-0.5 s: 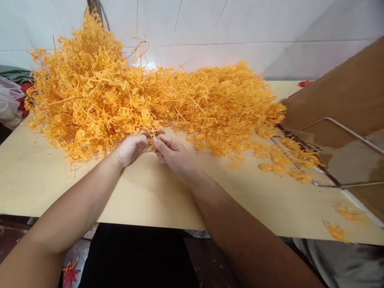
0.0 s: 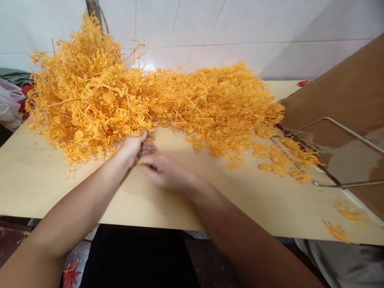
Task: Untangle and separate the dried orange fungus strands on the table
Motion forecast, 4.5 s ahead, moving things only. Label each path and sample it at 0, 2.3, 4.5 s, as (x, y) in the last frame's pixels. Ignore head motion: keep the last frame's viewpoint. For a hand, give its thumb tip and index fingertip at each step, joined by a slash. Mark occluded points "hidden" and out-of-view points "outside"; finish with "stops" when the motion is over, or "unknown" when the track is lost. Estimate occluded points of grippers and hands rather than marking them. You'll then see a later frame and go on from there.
large tangled clump of orange strands: (90, 94) (90, 104) (93, 110)
left hand: (149, 133)/(153, 136) (161, 152)/(149, 163) (160, 140)/(160, 148)
right hand: (140, 168)/(149, 175) (224, 125)/(213, 128) (261, 133)/(272, 124)

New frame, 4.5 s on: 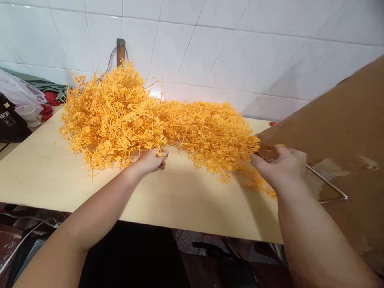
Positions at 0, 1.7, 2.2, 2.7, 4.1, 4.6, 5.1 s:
large tangled clump of orange strands: (114, 120) (109, 126) (109, 125) (112, 129) (108, 93) (110, 97) (125, 116)
right hand: (247, 156)/(255, 150) (111, 111)/(119, 92) (146, 145)/(145, 140) (149, 144)/(150, 136) (117, 143)/(119, 142) unknown

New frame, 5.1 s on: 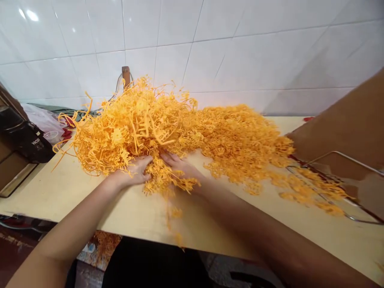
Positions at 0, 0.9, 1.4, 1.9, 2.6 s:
large tangled clump of orange strands: (135, 132) (130, 140) (129, 131) (125, 137) (131, 141)
right hand: (164, 174)/(158, 167) (145, 195)/(145, 198) (152, 195)/(148, 183) (144, 188)/(144, 183) (140, 161)/(136, 150)

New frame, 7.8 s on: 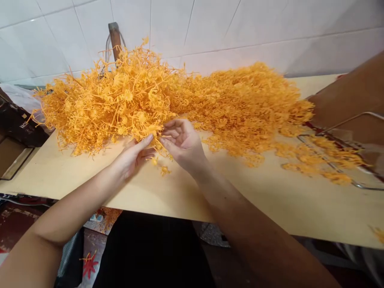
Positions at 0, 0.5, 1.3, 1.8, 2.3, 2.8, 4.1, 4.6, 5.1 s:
large tangled clump of orange strands: (108, 102) (116, 101) (116, 101) (116, 100) (114, 101) (116, 100) (116, 99) (112, 100) (108, 102)
small orange tuft: hidden hidden hidden hidden (183, 141) (169, 145) hidden hidden hidden
left hand: (155, 136)/(157, 135) (154, 136)/(158, 134) (160, 141)/(164, 135) (154, 139)/(156, 138) (149, 135)/(157, 138) (149, 134)/(155, 137) (151, 132)/(157, 135) (151, 132)/(158, 135) (148, 129)/(159, 133)
right hand: (159, 140)/(167, 129) (161, 142)/(167, 140) (164, 141)/(166, 140) (161, 147)/(162, 151) (173, 131)/(178, 144) (164, 149)/(162, 148) (186, 160)/(177, 157) (206, 142)/(202, 144) (144, 151)/(152, 154)

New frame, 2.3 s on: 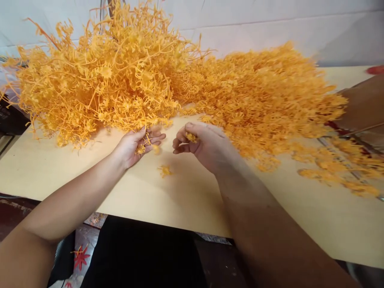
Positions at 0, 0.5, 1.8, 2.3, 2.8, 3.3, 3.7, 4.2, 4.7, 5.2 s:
small orange tuft: (191, 137) (171, 141) hidden hidden hidden hidden hidden hidden hidden hidden
orange floret with thin stem: (141, 149) (142, 148) (142, 146) (143, 145) (142, 148) (150, 152) (131, 207) hidden hidden hidden
small orange strand cluster: hidden hidden hidden hidden hidden hidden hidden hidden (171, 136) (160, 145)
left hand: (148, 127)/(157, 131) (149, 125)/(155, 129) (151, 123)/(158, 127) (151, 123)/(159, 127) (147, 119)/(160, 125) (152, 125)/(158, 131) (151, 126)/(152, 134) (165, 132)/(161, 140) (155, 127)/(161, 129) (158, 128)/(156, 127)
right hand: (179, 124)/(184, 140) (165, 145)/(162, 144) (190, 158)/(180, 154) (214, 138)/(208, 140) (141, 146)/(150, 149) (152, 158)/(160, 162) (139, 199)/(147, 205) (180, 124)/(184, 114) (165, 144)/(167, 143) (163, 148)/(166, 152)

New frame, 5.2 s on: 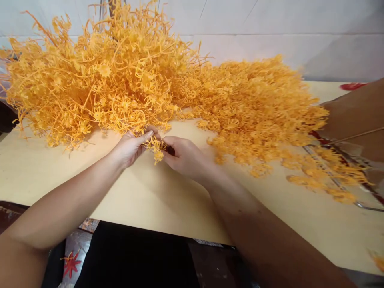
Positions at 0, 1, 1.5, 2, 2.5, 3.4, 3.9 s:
small orange strand cluster: (157, 150) (169, 183) (164, 149) (166, 146) (159, 160) (144, 191) (159, 143)
left hand: (156, 132)/(154, 131) (142, 130)/(138, 126) (153, 132)/(146, 127) (150, 131)/(145, 126) (141, 127)/(137, 124) (140, 129)/(136, 125) (153, 131)/(153, 127)
right hand: (160, 152)/(163, 156) (162, 185)/(166, 196) (162, 153)/(164, 143) (153, 146)/(161, 156) (151, 186)/(158, 195) (140, 185)/(152, 195) (146, 144)/(154, 151)

